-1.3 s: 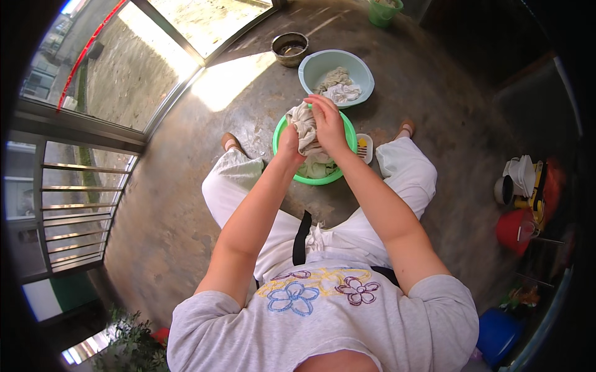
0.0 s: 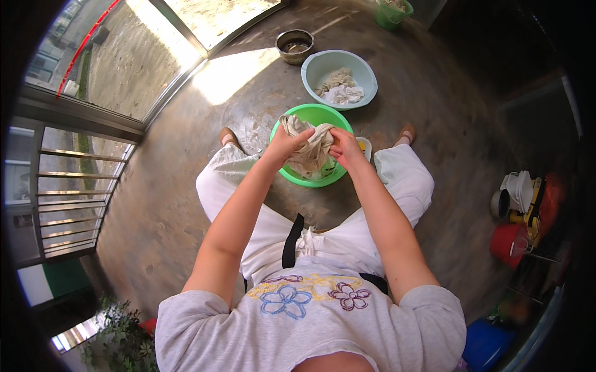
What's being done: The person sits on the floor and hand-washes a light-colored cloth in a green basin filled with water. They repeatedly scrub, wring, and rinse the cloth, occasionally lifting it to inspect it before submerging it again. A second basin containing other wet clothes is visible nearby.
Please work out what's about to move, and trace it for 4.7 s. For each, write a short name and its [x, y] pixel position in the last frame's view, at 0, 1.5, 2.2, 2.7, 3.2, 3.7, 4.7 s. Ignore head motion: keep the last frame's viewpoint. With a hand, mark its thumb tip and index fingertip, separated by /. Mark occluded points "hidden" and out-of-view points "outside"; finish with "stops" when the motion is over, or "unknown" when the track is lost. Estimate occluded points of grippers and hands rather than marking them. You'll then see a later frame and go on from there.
cream cloth with panda print: [309, 149] [301, 147] [317, 156] [313, 132] [315, 137] [308, 135] [304, 145]
left hand: [313, 127]/[310, 126] [295, 135]/[296, 124] [307, 144]/[325, 134] [312, 122]/[317, 121] [323, 128]/[315, 126] [311, 109]/[316, 104] [293, 109]/[309, 109]
right hand: [331, 128]/[326, 130] [339, 123]/[333, 125] [329, 123]/[320, 126] [322, 113]/[309, 114] [322, 119]/[314, 119] [321, 107]/[310, 101] [306, 101]/[298, 102]

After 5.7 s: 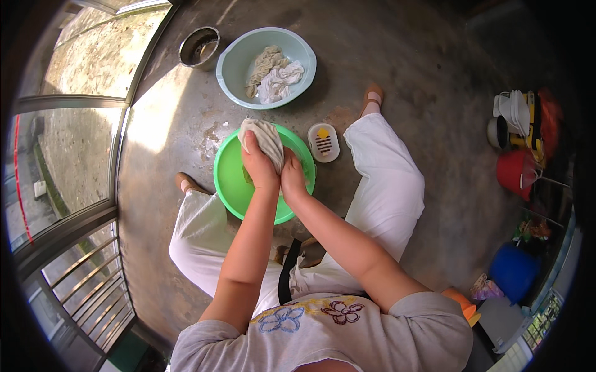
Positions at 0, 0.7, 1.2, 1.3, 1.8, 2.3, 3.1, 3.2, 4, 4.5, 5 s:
cream cloth with panda print: [264, 144] [268, 155] [247, 179] [255, 178] [273, 188] [259, 183] [264, 173] [273, 173] [266, 176] [269, 177] [260, 179]
left hand: [246, 134]/[257, 127] [259, 166]/[259, 154] [240, 184]/[233, 176] [245, 184]/[239, 181] [257, 166]/[270, 169] [236, 167]/[248, 160] [260, 166]/[269, 162] [264, 165]/[274, 162] [252, 191]/[246, 177] [257, 167]/[265, 160] [249, 171]/[246, 159]
right hand: [286, 148]/[276, 148] [330, 137]/[331, 134] [251, 170]/[250, 166] [264, 158]/[263, 151] [258, 158]/[266, 168] [253, 181]/[253, 166] [258, 169]/[265, 174] [267, 159]/[273, 165] [270, 153]/[263, 152] [257, 157]/[267, 165] [261, 155]/[259, 157]

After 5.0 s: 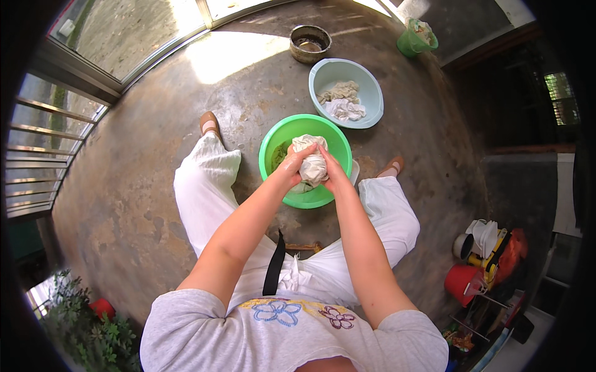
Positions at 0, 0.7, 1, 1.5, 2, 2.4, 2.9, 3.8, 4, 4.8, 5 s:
cream cloth with panda print: [311, 162] [324, 164] [322, 157] [321, 169] [313, 164] [327, 164] [312, 170] [329, 161] [315, 153] [319, 180] [331, 167]
left hand: [320, 147]/[311, 139] [315, 171]/[313, 154] [304, 160]/[310, 150] [316, 149]/[324, 152] [307, 132]/[319, 142] [322, 160]/[321, 154] [318, 148]/[325, 153] [318, 154]/[322, 147] [313, 144]/[315, 144] [313, 161]/[322, 143] [309, 173]/[316, 156]
right hand: [327, 145]/[318, 147] [326, 168]/[331, 152] [341, 159]/[343, 149] [322, 136]/[325, 148] [324, 155]/[331, 146] [348, 147]/[344, 148] [322, 140]/[322, 151] [342, 155]/[348, 143] [323, 152]/[327, 143] [323, 170]/[320, 169] [341, 169]/[342, 158]

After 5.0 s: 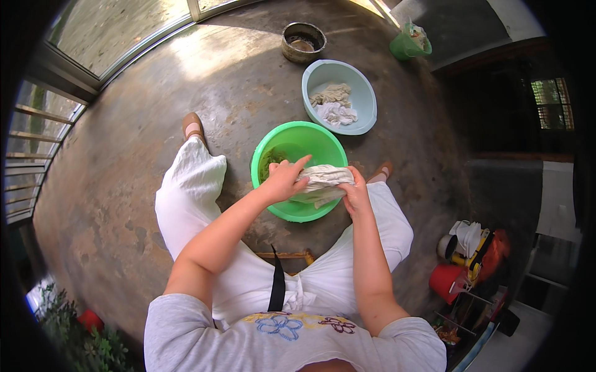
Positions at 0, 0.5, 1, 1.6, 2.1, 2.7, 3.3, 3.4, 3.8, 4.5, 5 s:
cream cloth with panda print: [323, 181] [299, 166] [305, 184] [312, 174] [294, 164] [304, 180] [298, 170] [299, 169] [289, 171] [306, 171] [295, 176]
left hand: [301, 188]/[308, 169] [294, 155]/[300, 155] [307, 168]/[314, 174] [315, 183]/[296, 155] [296, 162]/[299, 158] [315, 185]/[312, 184] [297, 155]/[301, 152] [291, 155]/[293, 149] [293, 158]/[302, 161] [309, 193]/[301, 178] [298, 171]/[300, 172]
right hand: [334, 183]/[334, 170] [309, 165]/[310, 166] [314, 152]/[314, 165] [313, 167]/[309, 161] [291, 174]/[291, 176] [317, 152]/[308, 165] [304, 175]/[305, 161] [305, 171]/[306, 160] [298, 150]/[300, 166] [318, 157]/[315, 159] [304, 164]/[307, 171]

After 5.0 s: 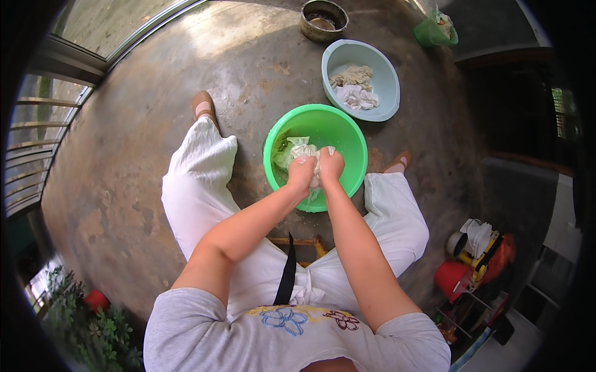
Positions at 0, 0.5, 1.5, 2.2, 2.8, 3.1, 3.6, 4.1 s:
cream cloth with panda print: [307, 161] [301, 156] [319, 147] [335, 154] [332, 164] [306, 160] [303, 170] [326, 163]
left hand: [311, 157]/[313, 158] [321, 154]/[323, 161] [278, 132]/[281, 134] [305, 172]/[297, 157] [310, 149]/[318, 137] [300, 135]/[311, 138] [309, 152]/[317, 155] [328, 165]/[323, 152]
right hand: [317, 148]/[320, 156] [326, 141]/[323, 153] [367, 155]/[364, 148] [356, 156]/[363, 136] [348, 162]/[350, 150] [310, 157]/[310, 152] [313, 146]/[315, 151] [337, 165]/[334, 157]

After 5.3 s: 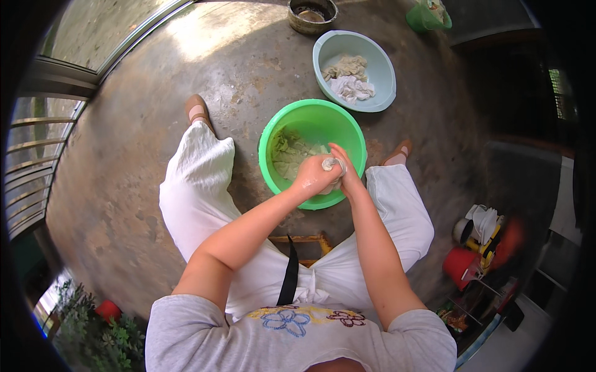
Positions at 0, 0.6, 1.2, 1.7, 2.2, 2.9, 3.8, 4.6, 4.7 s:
cream cloth with panda print: [326, 168] [336, 158] [321, 152] [305, 151] [324, 167] [330, 155] [316, 155] [323, 154] [323, 153]
left hand: [338, 168]/[338, 169] [330, 148]/[327, 136] [300, 124]/[306, 121] [305, 135]/[317, 143] [320, 149]/[330, 155] [320, 139]/[319, 129] [330, 145]/[330, 152] [306, 132]/[308, 131] [307, 132]/[309, 130]
right hand: [335, 151]/[330, 149] [353, 159]/[365, 161] [342, 165]/[346, 154] [319, 134]/[322, 142] [335, 136]/[337, 137] [354, 145]/[353, 130] [329, 151]/[333, 144] [347, 169]/[349, 158] [348, 165]/[349, 154]

